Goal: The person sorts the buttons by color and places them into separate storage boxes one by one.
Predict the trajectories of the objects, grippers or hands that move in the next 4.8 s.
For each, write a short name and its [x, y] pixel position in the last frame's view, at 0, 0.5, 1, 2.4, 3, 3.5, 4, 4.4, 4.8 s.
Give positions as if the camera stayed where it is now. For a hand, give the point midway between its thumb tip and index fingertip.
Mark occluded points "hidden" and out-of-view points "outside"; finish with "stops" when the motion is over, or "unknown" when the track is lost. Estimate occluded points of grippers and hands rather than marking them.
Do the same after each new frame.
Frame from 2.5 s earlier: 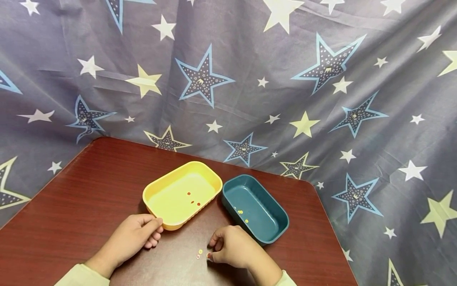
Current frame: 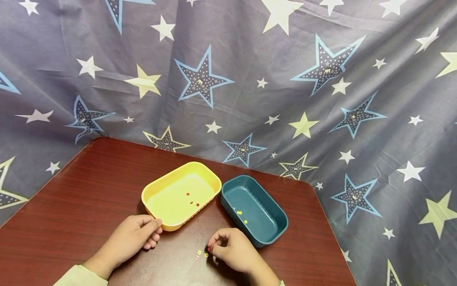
small red button: [210, 249] [208, 243] [211, 231] [209, 182] [180, 218] stops
right hand: [206, 248] [205, 242] [210, 229] [206, 180] [199, 184] [206, 197] [209, 226] [207, 247] [205, 252]

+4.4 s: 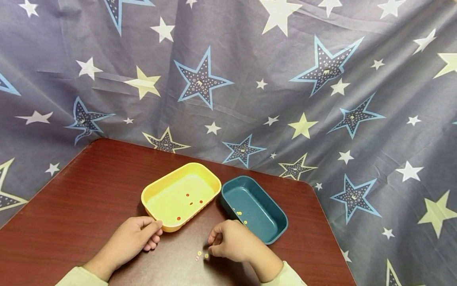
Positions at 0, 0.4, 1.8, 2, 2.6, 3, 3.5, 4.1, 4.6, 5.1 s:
small yellow button: [206, 256] [206, 256] [204, 256] [205, 256] hidden hidden [209, 250] [222, 232] [242, 207] [246, 202]
right hand: [207, 248] [205, 252] [204, 256] [203, 257] [205, 259] [205, 256] [207, 250] [219, 230] [238, 205] [242, 200]

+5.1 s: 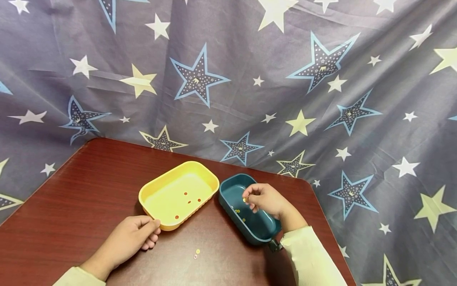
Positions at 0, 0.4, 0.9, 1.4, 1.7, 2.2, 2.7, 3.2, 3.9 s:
small yellow button: [244, 200] [244, 204] [241, 212] stops
right hand: [240, 198] [240, 203] [241, 203] [234, 203] [225, 212] [210, 233] [194, 247] [193, 251] [196, 253]

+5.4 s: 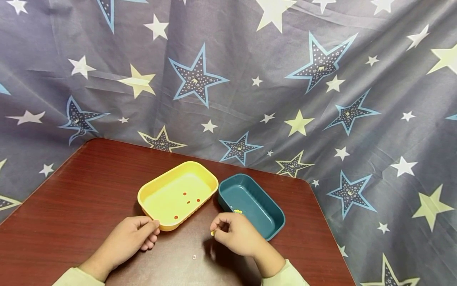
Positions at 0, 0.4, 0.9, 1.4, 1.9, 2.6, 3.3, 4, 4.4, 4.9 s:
small yellow button: [212, 234] [224, 217] [237, 201] [241, 199] [241, 201] [238, 211] stops
right hand: [210, 231] [220, 215] [234, 199] [237, 196] [236, 199] [237, 199] [231, 201] [201, 239] [190, 252] [189, 254]

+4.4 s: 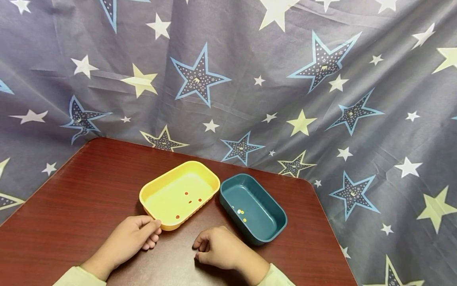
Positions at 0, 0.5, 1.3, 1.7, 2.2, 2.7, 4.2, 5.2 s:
small red button: hidden hidden hidden hidden hidden hidden [197, 199] [190, 207]
right hand: [192, 252] [190, 254] [192, 256] [192, 257] [193, 258] [195, 258] [193, 196] unknown

